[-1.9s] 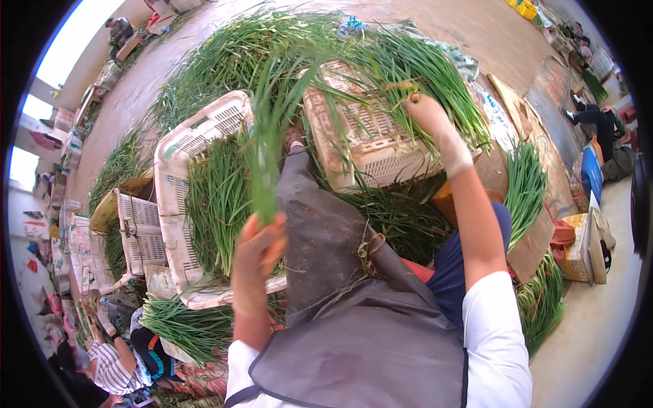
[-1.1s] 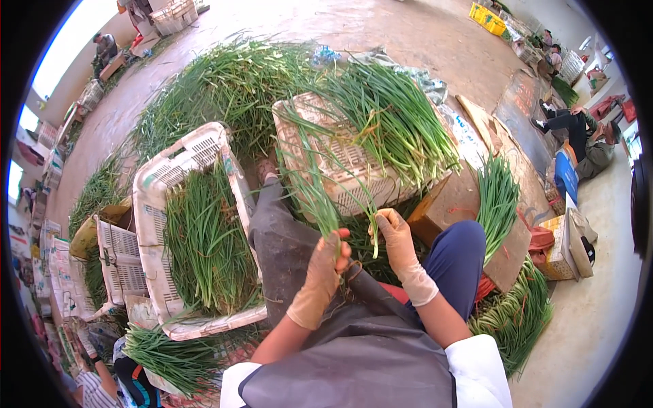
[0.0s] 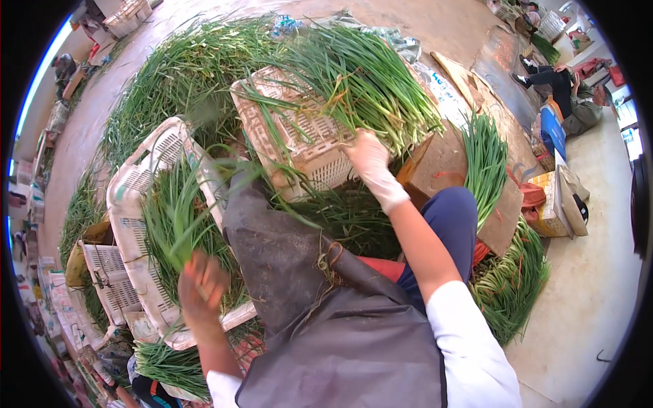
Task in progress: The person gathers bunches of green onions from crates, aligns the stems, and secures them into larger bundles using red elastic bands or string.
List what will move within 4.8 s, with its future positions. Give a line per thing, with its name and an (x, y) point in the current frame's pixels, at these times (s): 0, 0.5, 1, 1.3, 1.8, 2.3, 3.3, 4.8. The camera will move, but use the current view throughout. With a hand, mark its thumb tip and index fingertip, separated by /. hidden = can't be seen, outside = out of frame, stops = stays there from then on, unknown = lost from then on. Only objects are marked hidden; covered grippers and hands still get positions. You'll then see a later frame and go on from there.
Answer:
bunch of green onions: (186, 224) (299, 195) (290, 220) (268, 229) (269, 235) (203, 230) (257, 169) (273, 180)
left hand: (183, 264)/(198, 275) (323, 201)/(328, 201) (306, 231)/(318, 233) (287, 246)/(292, 243) (278, 254)/(294, 258) (220, 245)/(233, 243) (275, 191)/(288, 194) (312, 207)/(307, 205)
right hand: (349, 141)/(361, 133) (337, 206)/(340, 210) (323, 230)/(321, 215) (336, 235)/(337, 240) (312, 207)/(317, 216) (335, 205)/(346, 192) (299, 183)/(293, 199) (308, 196)/(305, 195)

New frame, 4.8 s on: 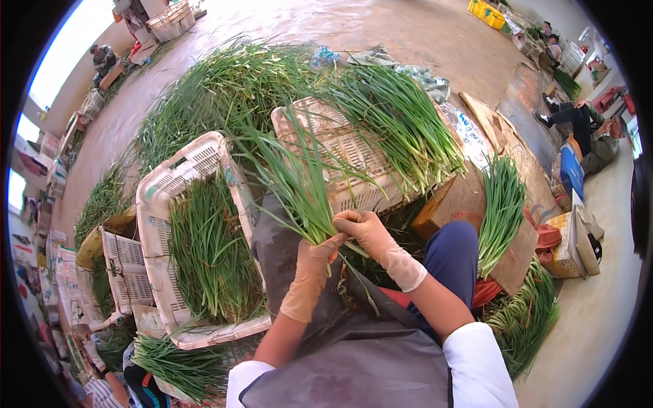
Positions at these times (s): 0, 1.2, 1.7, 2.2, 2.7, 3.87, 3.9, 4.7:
bunch of green onions: (308, 204) (286, 203) (279, 191) (310, 207) (311, 205) (305, 212) (305, 214) (293, 176)
left hand: (341, 233)/(337, 231) (311, 215)/(316, 216) (314, 209)/(315, 208) (329, 228)/(330, 229) (332, 227)/(326, 226) (337, 230)/(334, 230) (338, 231)/(335, 231) (317, 191)/(323, 191)
right hand: (339, 222)/(336, 222) (363, 204)/(368, 204) (393, 178)/(397, 179) (365, 216)/(375, 212) (350, 253)/(355, 251) (357, 247)/(363, 246) (356, 248)/(362, 247) (406, 181)/(413, 181)

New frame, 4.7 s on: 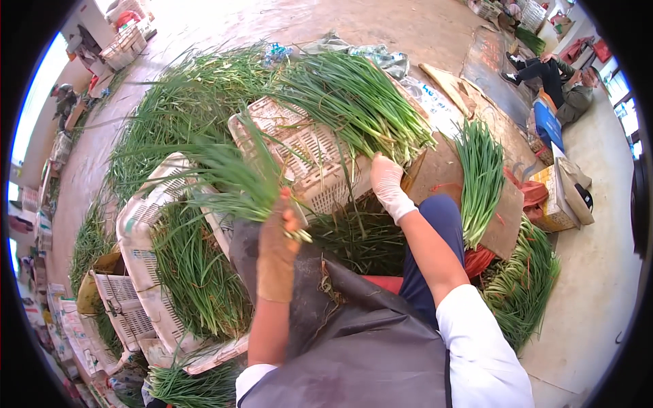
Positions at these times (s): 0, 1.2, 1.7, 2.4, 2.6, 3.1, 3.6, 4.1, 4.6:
bunch of green onions: (250, 189) (284, 222) (240, 209) (290, 209) (296, 216) (285, 229) (300, 221) (265, 235) (277, 225)
small sprig of green onions: (375, 151) (315, 206) (360, 228) (332, 200) (328, 215) (367, 187) (322, 205) (302, 228) (324, 215)
left hand: (277, 198)/(284, 196) (323, 238)/(321, 231) (258, 244)/(257, 221) (322, 234)/(324, 233) (324, 247)/(324, 245) (321, 261)/(318, 259) (329, 249)/(330, 244) (314, 258)/(305, 242) (314, 237)/(312, 228)
right hand: (371, 165)/(378, 164) (330, 239)/(341, 244) (377, 250)/(383, 244) (340, 254)/(347, 258) (332, 267)/(338, 266) (369, 203)/(362, 212) (331, 227)/(331, 226) (338, 219)/(340, 208) (335, 222)/(339, 231)

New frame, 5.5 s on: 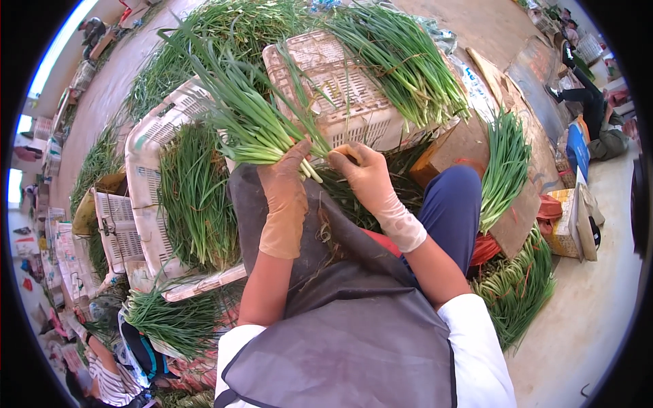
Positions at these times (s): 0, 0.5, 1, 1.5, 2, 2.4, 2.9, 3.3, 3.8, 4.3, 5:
bunch of green onions: (255, 128) (253, 115) (310, 112) (270, 129) (300, 120) (301, 123) (283, 113) (277, 122) (269, 117) (259, 121) (295, 135)
few green onion stalks: hidden hidden (423, 82) (338, 176) (368, 85) (363, 104) (361, 113) (355, 107) (354, 100) (355, 133) hidden
left hand: (309, 141)/(291, 132) (302, 131)/(284, 120) (322, 148)/(326, 142) (294, 151)/(299, 152) (328, 149)/(332, 148) (333, 147)/(335, 148) (314, 140)/(312, 142) (310, 139)/(312, 141) (305, 143)/(307, 140) (285, 132)/(289, 131) (331, 163)/(335, 160)
right hand: (336, 158)/(337, 157) (340, 162)/(352, 158) (419, 101)/(423, 96) (361, 194)/(370, 193) (384, 115)/(389, 121) (371, 135)/(376, 137) (359, 163)/(368, 164) (348, 146)/(348, 149) (356, 121)/(362, 124) (365, 165)/(370, 171) (337, 167)/(343, 171)

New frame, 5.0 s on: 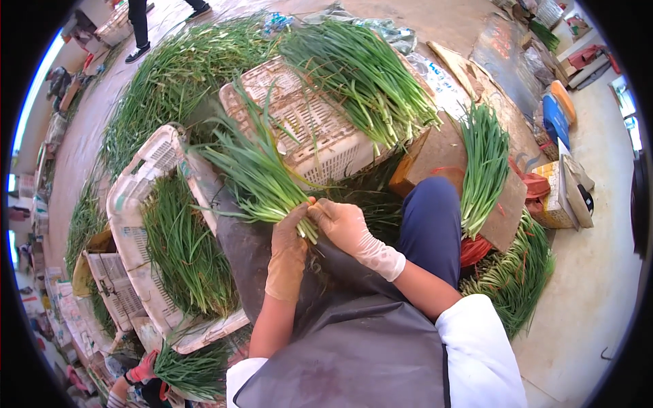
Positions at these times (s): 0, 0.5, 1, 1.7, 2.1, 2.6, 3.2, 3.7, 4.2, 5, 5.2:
bunch of green onions: (265, 184) (181, 157) (250, 162) (269, 185) (284, 186) (269, 192) (241, 181) (256, 185) (269, 167) (255, 171) (260, 173)
few green onion stalks: hidden (361, 125) (326, 215) (332, 142) (330, 142) (330, 142) (330, 142) (331, 142) (314, 170) (298, 189) (306, 190)
left hand: (306, 206)/(310, 201) (232, 169)/(230, 159) (274, 183)/(279, 175) (303, 202)/(302, 197) (324, 213)/(320, 207) (309, 211)/(305, 207) (279, 208)/(268, 200) (288, 208)/(285, 200) (301, 191)/(301, 184) (289, 191)/(285, 188) (295, 190)/(287, 186)
right hand: (312, 211)/(319, 211) (357, 155)/(369, 152) (348, 221)/(356, 220) (351, 167)/(347, 173) (330, 206)/(329, 206) (346, 212)/(357, 207) (330, 191)/(326, 201) (330, 181)/(342, 178) (326, 199)/(330, 213) (338, 218)/(343, 225) (322, 209)/(328, 212)

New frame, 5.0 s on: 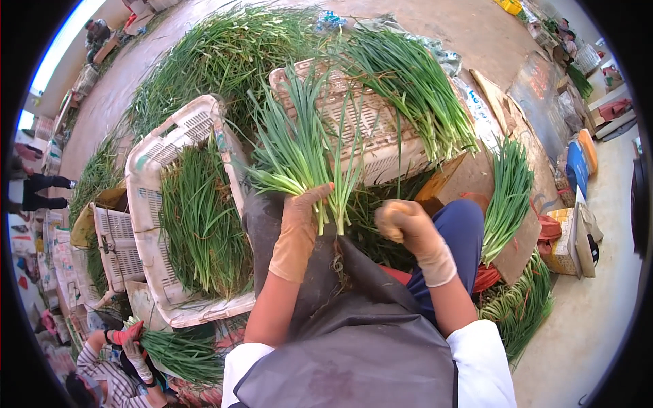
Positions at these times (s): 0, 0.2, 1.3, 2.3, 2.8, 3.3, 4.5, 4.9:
bunch of green onions: (298, 158) (303, 161) (313, 163) (315, 166) (299, 162) (299, 165) (316, 176) (257, 159)
single green onion stalk: hidden hidden hidden hidden hidden (412, 113) (381, 181) (335, 189)
left hand: (329, 184)/(324, 181) (335, 185)/(327, 179) (338, 187)/(333, 180) (341, 194)/(342, 192) (319, 197)/(320, 186) (315, 205)/(317, 197) (342, 206)/(344, 200) (294, 194)/(290, 178)
right hand: (374, 219)/(377, 227) (357, 208)/(361, 212) (358, 213)/(365, 198) (386, 198)/(380, 209) (349, 199)/(352, 203) (398, 133)/(412, 137) (393, 198)/(396, 207) (358, 209)/(363, 208)

